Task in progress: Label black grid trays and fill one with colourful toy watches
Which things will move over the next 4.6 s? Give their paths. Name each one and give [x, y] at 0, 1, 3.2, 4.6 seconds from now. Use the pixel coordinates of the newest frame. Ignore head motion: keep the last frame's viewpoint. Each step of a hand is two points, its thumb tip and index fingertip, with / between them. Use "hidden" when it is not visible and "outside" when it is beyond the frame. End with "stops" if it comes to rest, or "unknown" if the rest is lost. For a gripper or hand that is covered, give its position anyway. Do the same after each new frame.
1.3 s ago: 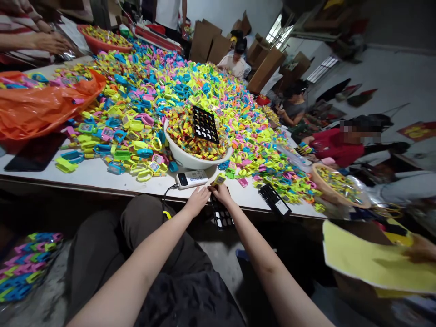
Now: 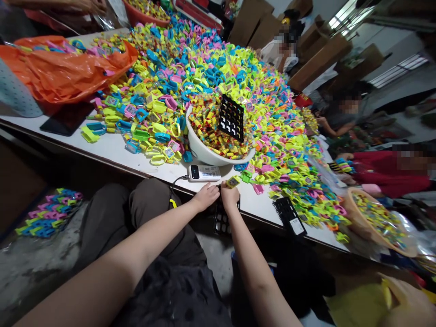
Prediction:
black grid tray: [225, 216] [226, 217] [213, 220] [215, 219]
yellow toy watch: [231, 183] [232, 184] [224, 187] [219, 181]
yellow toy watch: hidden hidden [254, 200] [232, 187]
left hand: [215, 197]/[217, 194] [210, 194]/[216, 186] [212, 198]/[211, 205] [215, 187]/[216, 187]
right hand: [224, 182]/[224, 190] [224, 184]/[224, 191] [227, 195]/[227, 189] [220, 191]/[219, 188]

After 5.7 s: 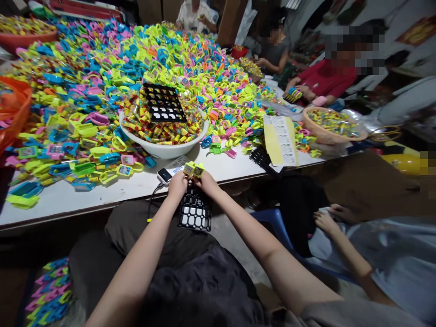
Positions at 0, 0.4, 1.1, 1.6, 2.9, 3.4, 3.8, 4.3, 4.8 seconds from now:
black grid tray: [196, 207] [195, 208] [193, 208] [193, 208] [204, 206] [202, 208] [202, 207] [198, 210] [198, 210]

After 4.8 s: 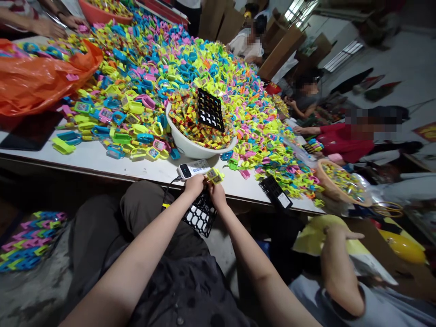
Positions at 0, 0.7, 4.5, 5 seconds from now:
black grid tray: [202, 213] [211, 210] [231, 188] [233, 185]
yellow toy watch: [211, 174] [212, 175] [224, 181] [221, 177]
yellow toy watch: [217, 176] [219, 176] [227, 187] [224, 183]
left hand: [205, 180]/[205, 181] [206, 183]/[208, 178] [216, 215]/[212, 211] [242, 192]/[243, 178]
right hand: [209, 183]/[207, 181] [209, 183]/[207, 181] [218, 185]/[222, 179] unknown

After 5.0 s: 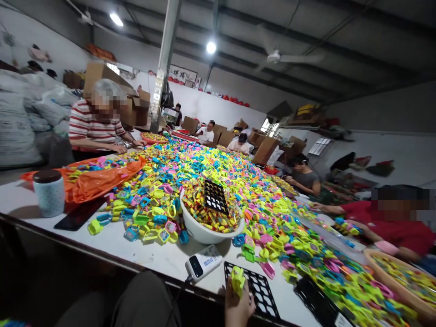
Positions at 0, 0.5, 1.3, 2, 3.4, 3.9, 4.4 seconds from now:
black grid tray: [250, 287] [251, 284] [243, 299] [257, 289] [252, 283] [252, 283] [240, 281]
yellow toy watch: [235, 272] [231, 265] [226, 259] [240, 249] [235, 245] [235, 245] [230, 244]
yellow toy watch: [237, 280] [234, 275] [230, 268] [248, 255] [242, 244] [242, 244] [237, 243]
yellow toy watch: hidden hidden hidden hidden [197, 270] [230, 291] [260, 309]
left hand: [264, 301]/[261, 276] [249, 315]/[245, 298] outside outside [196, 262]/[192, 256] [226, 294]/[226, 271] [229, 294]/[232, 278]

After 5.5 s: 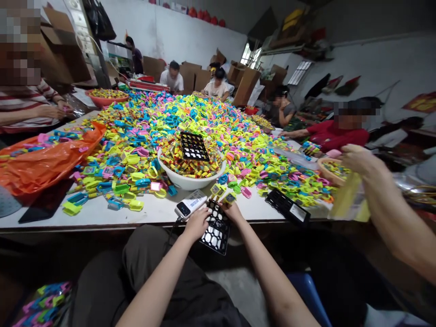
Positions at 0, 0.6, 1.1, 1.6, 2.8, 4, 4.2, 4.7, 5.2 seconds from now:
yellow toy watch: hidden hidden hidden hidden [171, 193] [171, 193] [175, 200] [235, 208] [236, 199]
left hand: [204, 221]/[211, 213] [205, 222]/[212, 213] [205, 222]/[211, 213] [205, 222]/[212, 214] [188, 206]/[194, 202] [164, 199]/[163, 199] [166, 201]/[166, 200] [182, 201]/[185, 201] [196, 217]/[201, 213]
right hand: [219, 202]/[220, 202] [218, 203]/[217, 199] [219, 203]/[217, 200] [218, 205]/[217, 200] [215, 203]/[222, 210] [196, 214]/[196, 203] [179, 209]/[177, 204] [224, 211]/[223, 207] [225, 203]/[225, 204]

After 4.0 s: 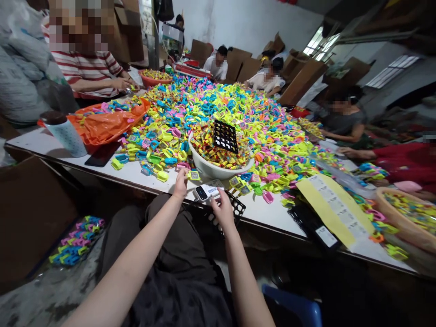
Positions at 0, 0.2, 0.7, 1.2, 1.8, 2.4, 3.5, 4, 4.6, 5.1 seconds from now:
black grid tray: [227, 212] [227, 210] [227, 210] [226, 213] [229, 211] [228, 213] [235, 203] stops
yellow toy watch: [234, 182] [235, 182] [235, 182] [235, 182] [234, 182] [234, 182] [248, 178] stops
yellow toy watch: [240, 185] [240, 185] [240, 185] [240, 186] [240, 186] [240, 186] [253, 183] stops
yellow toy watch: [245, 190] [246, 190] [246, 190] [246, 191] [246, 190] [245, 191] [259, 186] stops
yellow toy watch: [195, 175] [196, 182] [253, 207] [256, 199] [251, 196] [250, 197] [264, 190] stops
blue toy watch: hidden hidden [194, 173] [194, 173] [194, 173] [194, 173] [199, 177] [205, 184] [264, 200] [259, 199]
white power bank: [206, 193] [206, 193] [208, 192] [212, 191] [213, 191] [213, 192] [215, 188] stops
left hand: [188, 177]/[188, 176] [190, 178]/[190, 178] [204, 183]/[206, 184] [213, 202]/[218, 200] [213, 207]/[217, 202] [209, 198]/[214, 197] [194, 176]/[198, 172] stops
right hand: [213, 198]/[215, 189] [199, 189]/[198, 185] [242, 204]/[241, 202] [244, 199]/[242, 200] [241, 199]/[241, 199] [240, 199]/[240, 199] [228, 198]/[231, 190] [207, 195]/[204, 192] [251, 198]/[250, 197] [251, 199]/[249, 197]

